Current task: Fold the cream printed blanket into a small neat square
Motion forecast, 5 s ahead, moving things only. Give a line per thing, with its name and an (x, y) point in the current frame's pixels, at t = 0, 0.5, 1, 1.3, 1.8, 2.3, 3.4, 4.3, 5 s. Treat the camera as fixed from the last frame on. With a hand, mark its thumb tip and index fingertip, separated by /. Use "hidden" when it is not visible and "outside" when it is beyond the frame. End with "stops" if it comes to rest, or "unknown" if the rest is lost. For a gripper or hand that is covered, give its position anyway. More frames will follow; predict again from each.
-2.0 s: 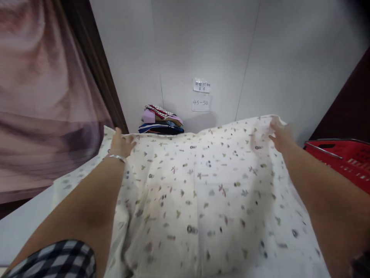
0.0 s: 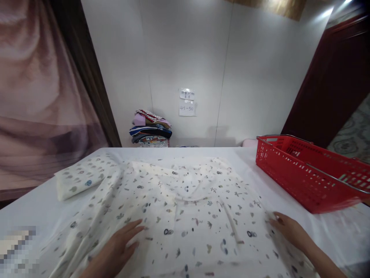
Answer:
cream printed cloth: (185, 224) (183, 209) (166, 214) (164, 223) (157, 228) (154, 231) (162, 229) (161, 231) (158, 227)
left hand: (134, 243)/(142, 228) (172, 218)/(175, 209) (181, 202)/(182, 199) (188, 201)/(184, 197) (187, 204)/(185, 200) (173, 205)/(177, 206) (192, 227)/(193, 235) (190, 236)/(196, 232) (185, 215)/(191, 209)
right hand: (271, 218)/(272, 214) (237, 176)/(239, 174) (214, 228)/(203, 210) (212, 212)/(209, 208) (198, 201)/(197, 199) (216, 179)/(216, 181) (193, 216)/(192, 219) (195, 233)/(189, 219) (221, 232)/(213, 225)

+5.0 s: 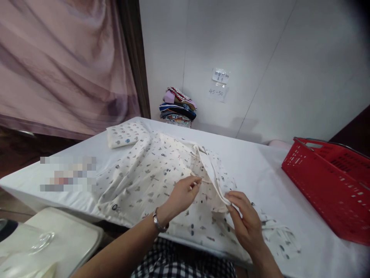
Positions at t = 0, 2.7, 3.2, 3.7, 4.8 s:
cream printed cloth: (176, 185) (184, 192) (201, 195) (201, 198) (198, 205)
left hand: (199, 185)/(205, 182) (187, 156)/(183, 152) (202, 163)/(201, 162) (204, 169)/(203, 172) (176, 182)/(173, 183)

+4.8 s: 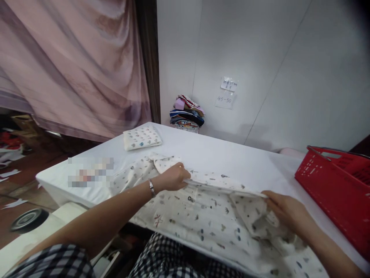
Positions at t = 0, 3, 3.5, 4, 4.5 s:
left hand: (187, 184)/(184, 184) (134, 212)/(140, 210) (124, 202)/(131, 199) (166, 217)/(171, 213) (166, 219)/(167, 221)

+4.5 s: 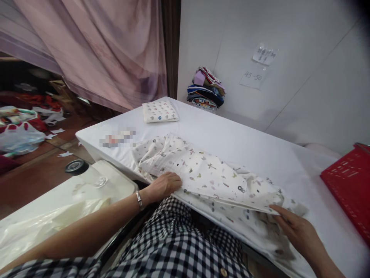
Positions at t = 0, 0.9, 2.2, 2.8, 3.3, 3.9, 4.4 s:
cream printed cloth: (217, 185) (219, 185) (215, 189) (211, 187) (207, 183) (205, 181) (203, 183)
left hand: (181, 187)/(182, 189) (173, 173)/(179, 172) (210, 159)/(210, 161) (198, 159)/(201, 163) (191, 158)/(192, 159) (191, 154)/(189, 156) (189, 151)/(186, 155)
right hand: (276, 216)/(270, 207) (286, 215)/(280, 204) (260, 174)/(256, 165) (223, 168)/(226, 174) (224, 168)/(224, 173) (223, 168)/(225, 175) (221, 169)/(223, 175)

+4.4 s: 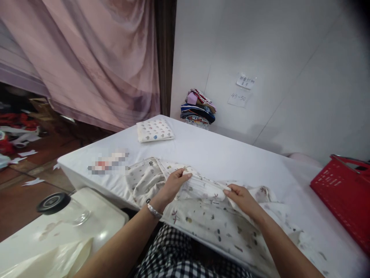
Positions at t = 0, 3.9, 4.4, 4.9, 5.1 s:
cream printed cloth: (208, 208) (226, 169) (229, 176) (227, 183) (229, 182)
left hand: (191, 174)/(188, 178) (159, 167)/(163, 162) (144, 169)/(149, 165) (150, 185)/(156, 183) (165, 191)/(170, 190)

